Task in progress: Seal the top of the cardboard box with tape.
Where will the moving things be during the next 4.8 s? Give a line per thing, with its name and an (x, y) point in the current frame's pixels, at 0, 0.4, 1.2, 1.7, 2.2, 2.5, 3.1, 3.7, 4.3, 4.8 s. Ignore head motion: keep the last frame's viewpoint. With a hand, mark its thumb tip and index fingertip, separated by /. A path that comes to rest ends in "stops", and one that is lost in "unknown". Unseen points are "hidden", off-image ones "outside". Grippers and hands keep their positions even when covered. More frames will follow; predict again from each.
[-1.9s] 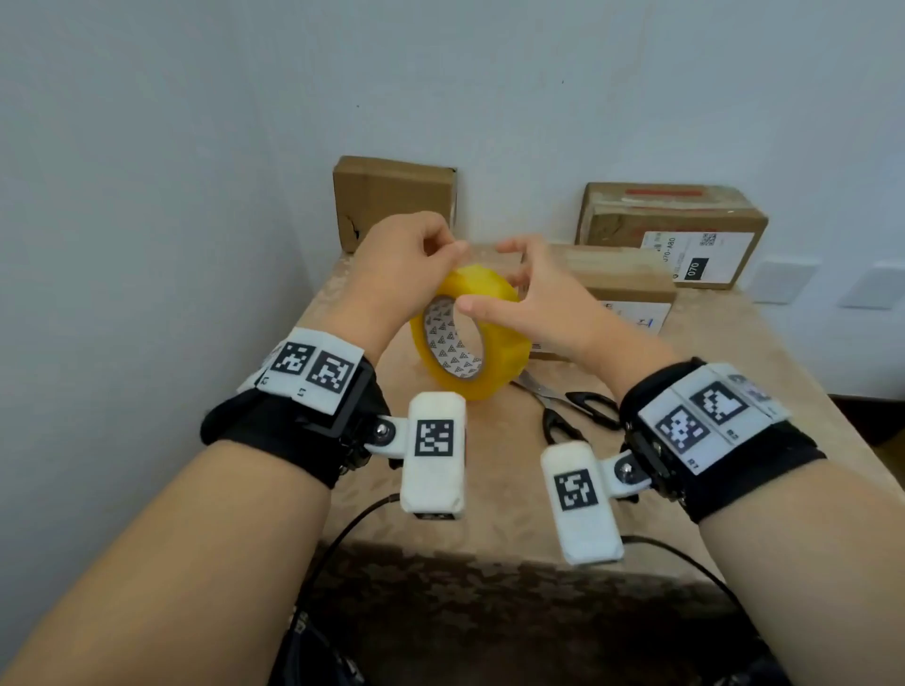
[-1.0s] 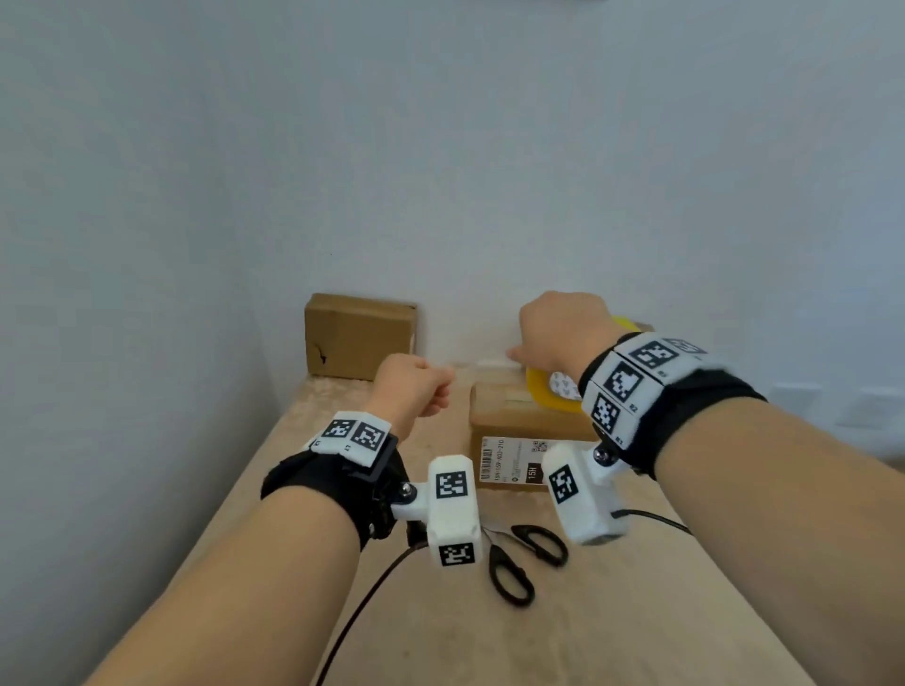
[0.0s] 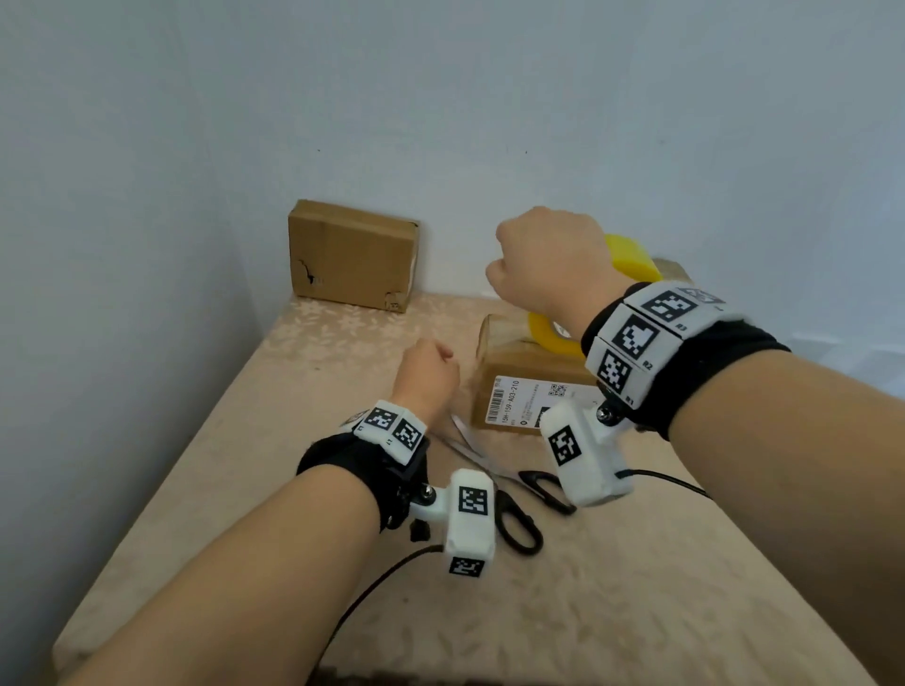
yellow tape roll: (594, 293) (577, 294) (581, 297) (648, 305) (628, 310) (633, 306) (612, 309) (636, 377) (620, 395) (628, 390)
small cardboard box with white label: (537, 376) (551, 387) (556, 385) (562, 380) (562, 389) (557, 382) (501, 365) (503, 369) (512, 371) (516, 366)
left hand: (458, 352)/(455, 355) (511, 333)/(519, 375) (556, 376)/(504, 314) (532, 373)/(502, 334) (575, 401)/(533, 338) (568, 397)/(534, 321) (501, 378)/(485, 295) (504, 380)/(485, 298) (601, 400)/(569, 318) (570, 385)/(548, 299)
right hand: (505, 253)/(529, 260) (543, 246)/(578, 225) (547, 240)/(602, 265) (626, 244)/(645, 254) (599, 250)/(619, 233) (605, 250)/(641, 261) (571, 261)/(620, 278) (594, 330)/(635, 343) (575, 345)/(615, 355) (614, 319)/(631, 344)

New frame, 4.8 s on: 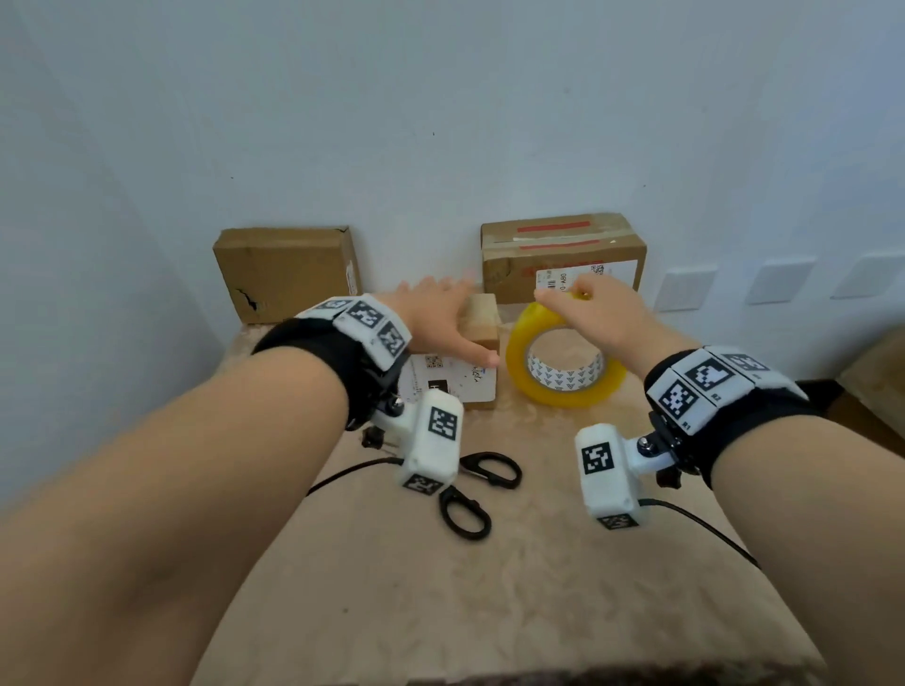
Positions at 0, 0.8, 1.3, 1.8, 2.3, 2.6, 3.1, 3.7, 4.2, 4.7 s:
yellow tape roll: (564, 355) (464, 219) (473, 225) (492, 264) (503, 294) (514, 322) (505, 329) (492, 346) (481, 254) (375, 269)
small cardboard box with white label: (443, 354) (429, 335) (399, 340) (402, 343) (399, 343) (399, 344) (397, 342) (395, 350) (438, 334) (407, 352)
left hand: (499, 362)/(475, 278) (442, 313)/(410, 251) (397, 323)/(367, 263) (430, 323)/(379, 250) (422, 334)/(388, 254) (421, 337)/(388, 256) (411, 329)/(380, 256) (443, 339)/(441, 261) (440, 298)/(396, 247) (392, 344)/(360, 317)
right hand: (536, 286)/(561, 307) (401, 159)/(470, 160) (401, 197)/(452, 185) (435, 227)/(480, 223) (450, 251)/(487, 254) (441, 274)/(497, 280) (432, 279)/(499, 302) (495, 282)/(508, 323) (455, 177)/(502, 189) (318, 211)/(382, 219)

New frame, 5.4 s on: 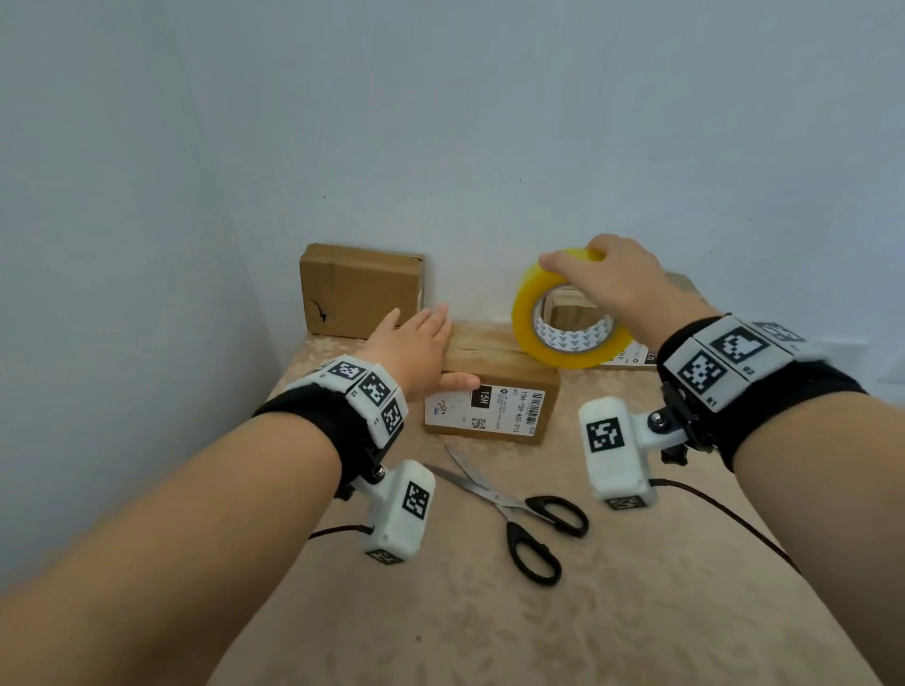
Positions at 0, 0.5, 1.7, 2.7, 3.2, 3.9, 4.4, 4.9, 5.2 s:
yellow tape roll: (571, 311) (576, 308) (607, 400) (630, 429) (631, 443) (597, 464) (586, 463) (556, 444) (497, 429)
small cardboard box with white label: (491, 385) (488, 386) (494, 387) (511, 384) (530, 361) (511, 376) (509, 370) (518, 365) (527, 357)
left hand: (478, 378)/(450, 314) (500, 386)/(472, 321) (551, 402)/(520, 333) (558, 423)/(558, 329) (555, 416)/(583, 322) (549, 377)/(539, 340) (538, 399)/(535, 340) (565, 362)/(525, 347) (537, 422)/(522, 381)
right hand: (542, 251)/(578, 270) (528, 269)/(577, 272) (560, 356)/(599, 358) (572, 377)/(610, 378) (567, 381)/(583, 339) (554, 385)/(566, 392) (571, 373)/(569, 390) (563, 382)/(550, 403) (553, 376)/(531, 415)

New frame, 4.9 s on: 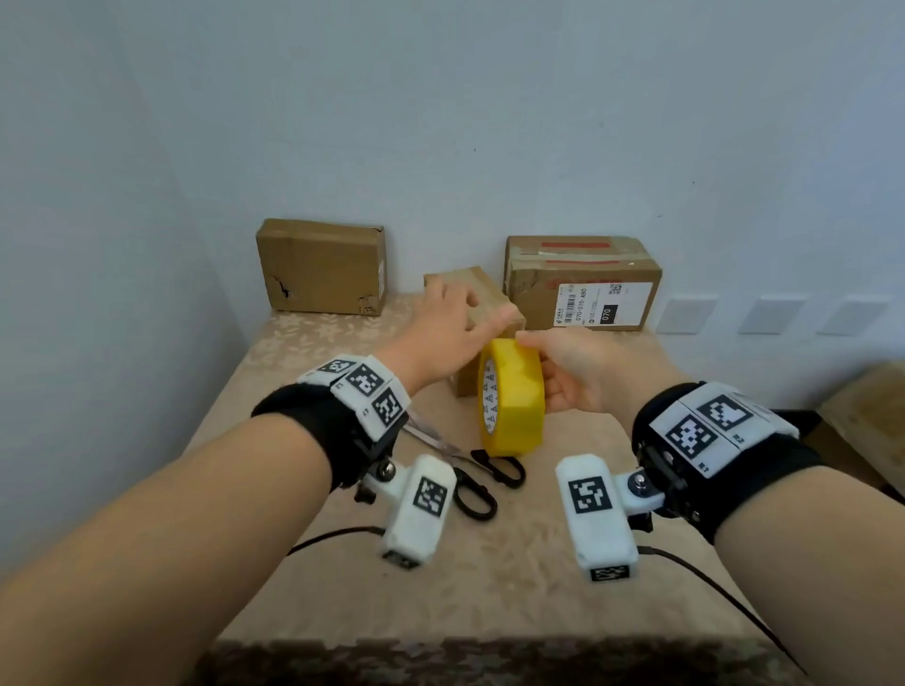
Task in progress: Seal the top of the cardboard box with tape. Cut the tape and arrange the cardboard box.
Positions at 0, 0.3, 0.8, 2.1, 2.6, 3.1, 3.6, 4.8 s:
yellow tape roll: (511, 396) (453, 384) (346, 371) (359, 382) (374, 382) (381, 385) (376, 389) (388, 377)
small cardboard box with white label: (471, 322) (478, 315) (451, 342) (522, 343) stops
black-handled scissors: (467, 465) (467, 465) (467, 465) (467, 465) (467, 465) (504, 458) (502, 425) (470, 399)
left hand: (513, 317)/(480, 308) (489, 374)/(476, 338) (381, 357)/(386, 320) (392, 356)/(408, 332) (403, 351)/(413, 317) (384, 362)/(422, 340) (377, 352)/(418, 341) (421, 350)/(406, 352)
right hand: (514, 338)/(504, 359) (504, 332)/(485, 370) (395, 320)/(394, 292) (466, 337)/(477, 292) (461, 374)/(459, 366) (517, 480)/(506, 441) (475, 421)/(500, 457) (436, 389)/(463, 417)

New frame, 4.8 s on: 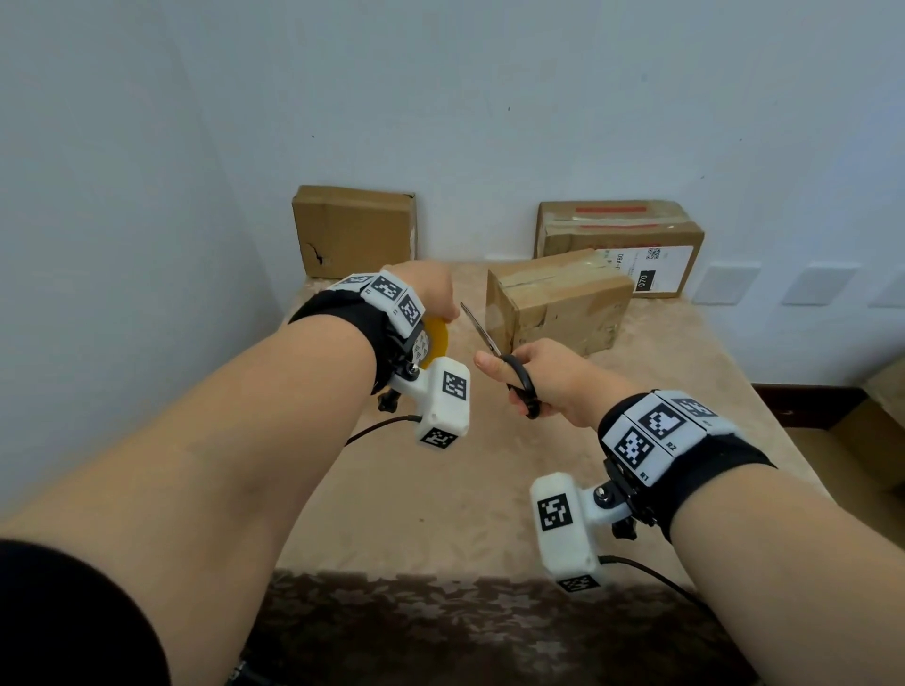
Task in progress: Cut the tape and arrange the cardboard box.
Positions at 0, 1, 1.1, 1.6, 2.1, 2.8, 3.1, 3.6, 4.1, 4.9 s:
yellow tape roll: (421, 339) (393, 354) (393, 354) (396, 352) (378, 356) (394, 354) (396, 361) (396, 338) (347, 373) (347, 373)
small cardboard box with white label: (559, 307) (559, 307) (559, 307) (550, 310) (552, 304) (552, 304) (552, 304) (552, 304) (539, 311) (518, 277)
black-handled scissors: (502, 361) (478, 396) stops
left hand: (454, 312)/(439, 315) (425, 294)/(417, 309) (427, 294)/(419, 309) (430, 298)/(418, 319) (417, 309)/(424, 320) (416, 321)/(416, 316) (415, 306)/(410, 309) (415, 325)/(405, 323) (399, 373)/(408, 325) (483, 252)/(468, 271)
right hand: (470, 347)/(495, 377) (503, 387)/(519, 395) (508, 295)/(511, 306) (490, 320)/(512, 265) (408, 303)/(415, 305) (428, 297)/(434, 272) (414, 300)/(415, 291) (425, 320)/(455, 330) (554, 293)/(557, 270) (558, 281)/(570, 260)

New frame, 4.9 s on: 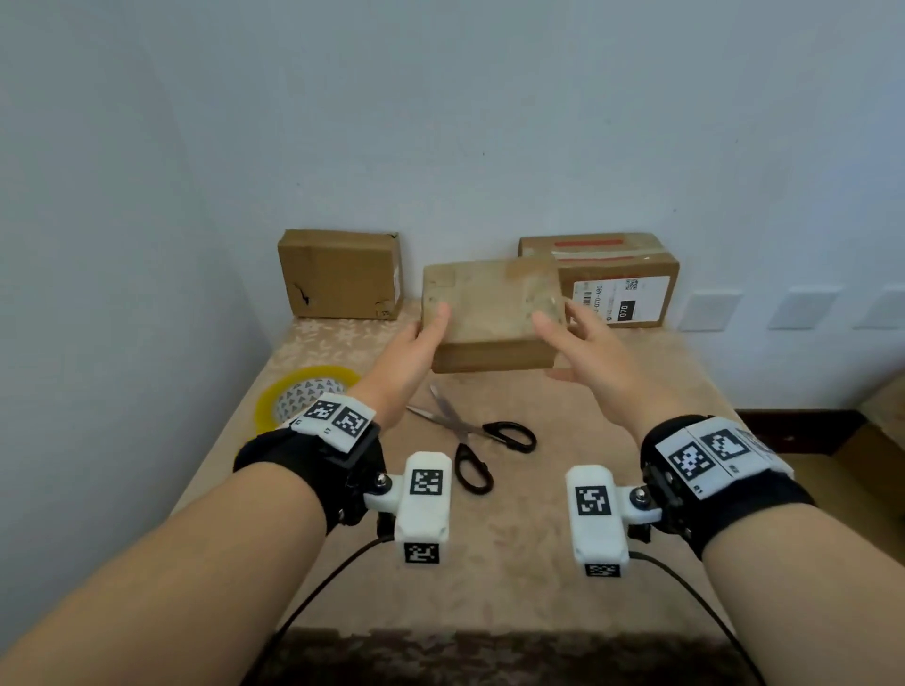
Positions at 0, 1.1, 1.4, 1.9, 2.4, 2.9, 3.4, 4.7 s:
small cardboard box with white label: (493, 313) (463, 267) (475, 281) (478, 275) stops
black-handled scissors: (468, 436) (468, 436) (468, 436) (468, 436) (468, 436) (468, 436) (454, 432) (594, 431)
plain brown cardboard box: (341, 274) (341, 274) (341, 274) (341, 274) (345, 273) (379, 254) (389, 305) (487, 370)
left hand: (453, 291)/(445, 308) (412, 260)/(415, 269) (448, 281)/(433, 272) (430, 257)/(426, 270) (322, 236)/(290, 214) (349, 246)/(313, 216) (342, 276)/(291, 277) (435, 325)/(431, 321)
right hand: (531, 316)/(544, 295) (496, 264)/(509, 227) (513, 269)/(506, 261) (488, 256)/(498, 247) (385, 252)/(397, 221) (405, 262)/(445, 219) (457, 436)/(480, 413) (557, 346)/(541, 349)

